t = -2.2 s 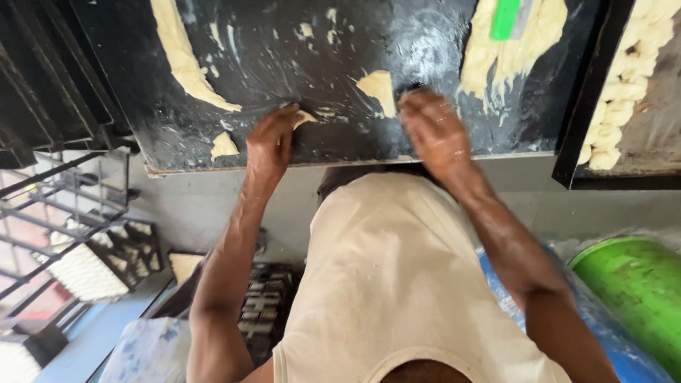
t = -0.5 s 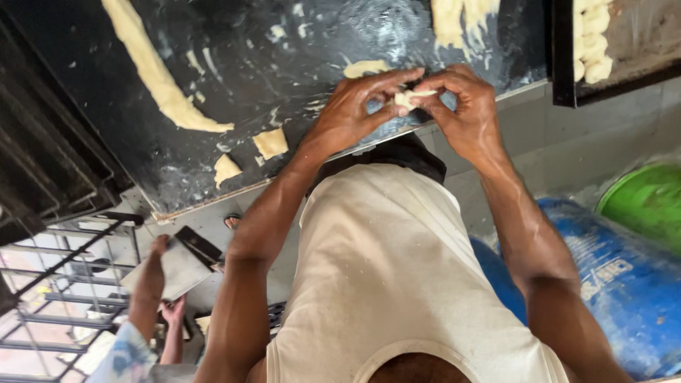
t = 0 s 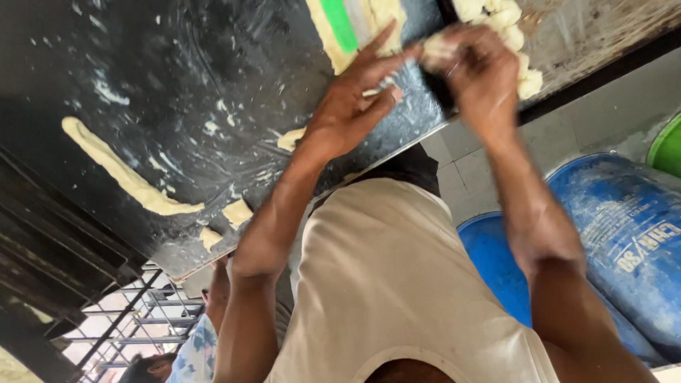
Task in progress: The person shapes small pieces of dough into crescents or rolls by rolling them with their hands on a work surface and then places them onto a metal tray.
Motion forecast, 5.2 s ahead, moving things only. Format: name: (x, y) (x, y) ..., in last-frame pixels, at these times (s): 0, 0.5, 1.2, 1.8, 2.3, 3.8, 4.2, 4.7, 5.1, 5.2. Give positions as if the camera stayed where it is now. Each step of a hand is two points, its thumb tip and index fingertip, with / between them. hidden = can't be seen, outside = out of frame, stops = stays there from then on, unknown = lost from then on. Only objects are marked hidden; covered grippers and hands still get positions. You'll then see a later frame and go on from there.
small dough piece: (237, 213) (243, 206) (245, 161) (244, 191) (266, 173) hidden hidden hidden hidden hidden
small dough piece: (210, 237) (210, 237) (210, 237) (210, 237) (210, 237) (182, 222) (128, 245) (211, 166) (237, 193) (233, 190)
left hand: (388, 98)/(403, 70) (247, 193)/(244, 179) (223, 182)/(219, 159) (229, 206)/(229, 186) (244, 205)/(235, 182) (184, 212)/(158, 209) (118, 258)/(98, 250) (183, 191)/(180, 177) (199, 224)/(194, 189) (200, 207)/(208, 189)

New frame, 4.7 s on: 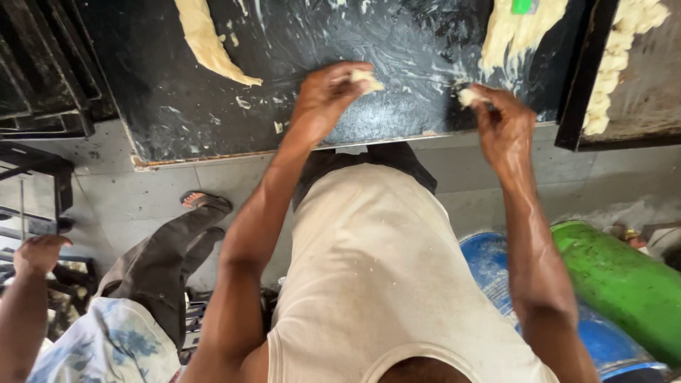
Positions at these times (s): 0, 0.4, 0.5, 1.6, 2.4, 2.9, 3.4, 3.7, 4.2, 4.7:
green-handled dough scraper: (524, 6) (524, 6) (524, 6) (524, 6) hidden hidden outside stops
long dough strip: (497, 34) (497, 34) (497, 34) (497, 34) (497, 34) (516, 1) outside (599, 69) (434, 88) (482, 77)
small dough piece: (365, 81) (399, 121) (393, 116) (483, 86) hidden hidden hidden hidden hidden hidden
left hand: (362, 87)/(369, 70) (386, 127)/(403, 86) (392, 110)/(407, 96) (478, 88)/(482, 81) unknown
right hand: (464, 101)/(462, 81) (401, 113)/(410, 101) (397, 119)/(402, 106) (494, 95)/(505, 69) (641, 44)/(644, 35) unknown

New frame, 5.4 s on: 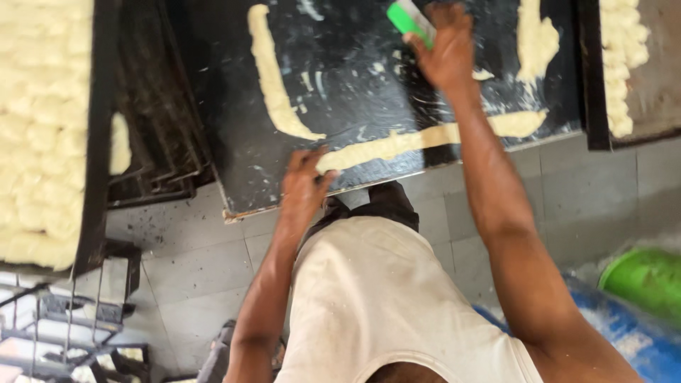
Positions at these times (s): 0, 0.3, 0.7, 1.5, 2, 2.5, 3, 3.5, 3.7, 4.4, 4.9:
green-handled dough scraper: (412, 22) (374, 63) (320, 122) (370, 91) (458, 73) (521, 61) (535, 53) outside stops
long dough strip: (426, 138) (415, 112) (415, 112) hidden hidden hidden hidden hidden hidden hidden hidden
small dough piece: hidden hidden hidden (277, 145) (292, 141) (334, 132) (348, 120) (361, 103) (357, 108) (366, 104) (364, 115)
left hand: (336, 173)/(326, 149) (328, 157)/(323, 132) (328, 157)/(316, 131) (279, 159)/(272, 134) (300, 146)/(298, 131) (332, 128)/(332, 111) (360, 124)/(354, 102) (367, 110)/(365, 89) (363, 111)/(360, 94) (361, 103)/(365, 82) (363, 106)/(377, 95)
right hand: (405, 39)/(424, 9) (401, 2)/(406, 3) (337, 105)/(326, 81) (396, 79)/(392, 59) (457, 79)/(463, 55) (504, 74)/(514, 51) (524, 76)/(536, 47) (531, 57)/(526, 46) (523, 103)/(520, 92) (380, 95)/(376, 90) (376, 117)/(370, 103)

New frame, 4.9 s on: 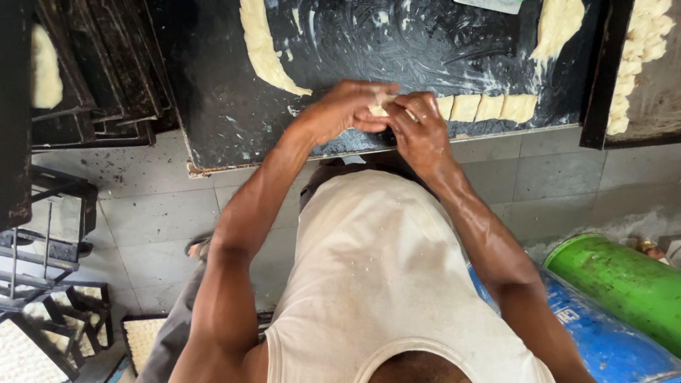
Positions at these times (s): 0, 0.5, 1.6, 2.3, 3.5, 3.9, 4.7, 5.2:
small dough piece: (380, 107) (405, 92) hidden hidden hidden hidden hidden hidden
small dough piece: (519, 107) (519, 107) (519, 107) outside (440, 69) (521, 57) (619, 82) hidden
left hand: (381, 98)/(395, 89) (400, 92)/(403, 78) (511, 81)/(525, 61) outside (434, 86)/(443, 63) (451, 70)/(454, 52) (626, 59)/(618, 70) outside
right hand: (392, 112)/(391, 98) (416, 111)/(411, 104) (605, 91)/(602, 97) (375, 28)/(369, 15) (438, 81)/(448, 55) (503, 109)/(506, 70) (616, 89)/(614, 86) (577, 61)/(600, 39)

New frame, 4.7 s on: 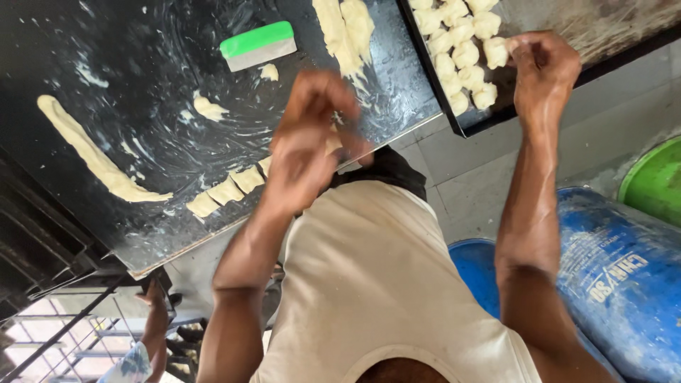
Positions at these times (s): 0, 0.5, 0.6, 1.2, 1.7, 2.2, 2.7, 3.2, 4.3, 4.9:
small dough piece: (329, 138) (329, 138) (329, 138) (329, 138) (286, 102) (300, 111) (313, 121) (271, 139) (473, 50) hidden
small dough piece: (300, 149) (300, 149) (300, 149) (292, 144) (232, 107) (283, 90) (245, 97) (245, 97) (245, 97) (228, 97)
small dough piece: (268, 165) (268, 165) (268, 165) (268, 165) (268, 165) (268, 165) (268, 165) (268, 165) (268, 165) (208, 123)
left hand: (341, 155)/(360, 149) outside outside (301, 167)/(302, 146) (232, 109)/(236, 92) (288, 93)/(282, 74) (307, 146)/(297, 104) (270, 143)/(279, 125) (235, 112)/(234, 93) (210, 137)/(212, 115)
right hand: (513, 46)/(508, 44) (416, 67)/(424, 39) (393, 80)/(400, 50) (345, 141)/(347, 128) (296, 130)/(281, 121) (314, 144)/(295, 130) (320, 128)/(312, 110) (275, 144)/(274, 123) (482, 45)/(478, 41) (242, 98)/(240, 82)

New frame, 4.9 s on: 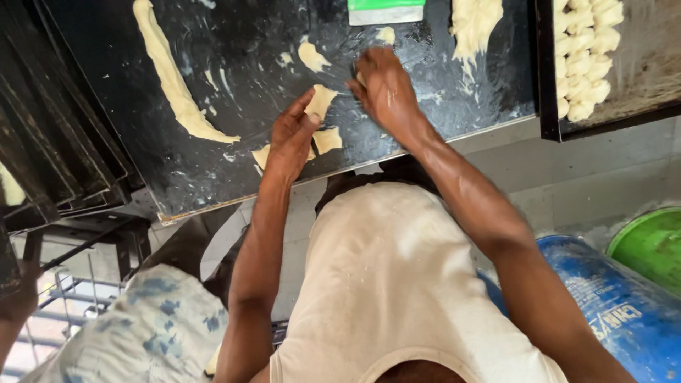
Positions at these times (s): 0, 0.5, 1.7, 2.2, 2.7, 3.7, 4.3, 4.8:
small dough piece: (361, 80) (361, 122) (433, 98) hidden hidden hidden hidden hidden
small dough piece: (328, 139) hidden hidden hidden (322, 133) (346, 106) (431, 80) hidden
left hand: (317, 115)/(320, 96) (358, 143)/(362, 100) (410, 106)/(417, 100) outside (325, 138)/(331, 122) (349, 108)/(362, 92) (432, 78)/(444, 64) (429, 23)/(445, 2)
right hand: (359, 85)/(363, 71) (365, 129)/(371, 106) (427, 109)/(432, 83) unknown

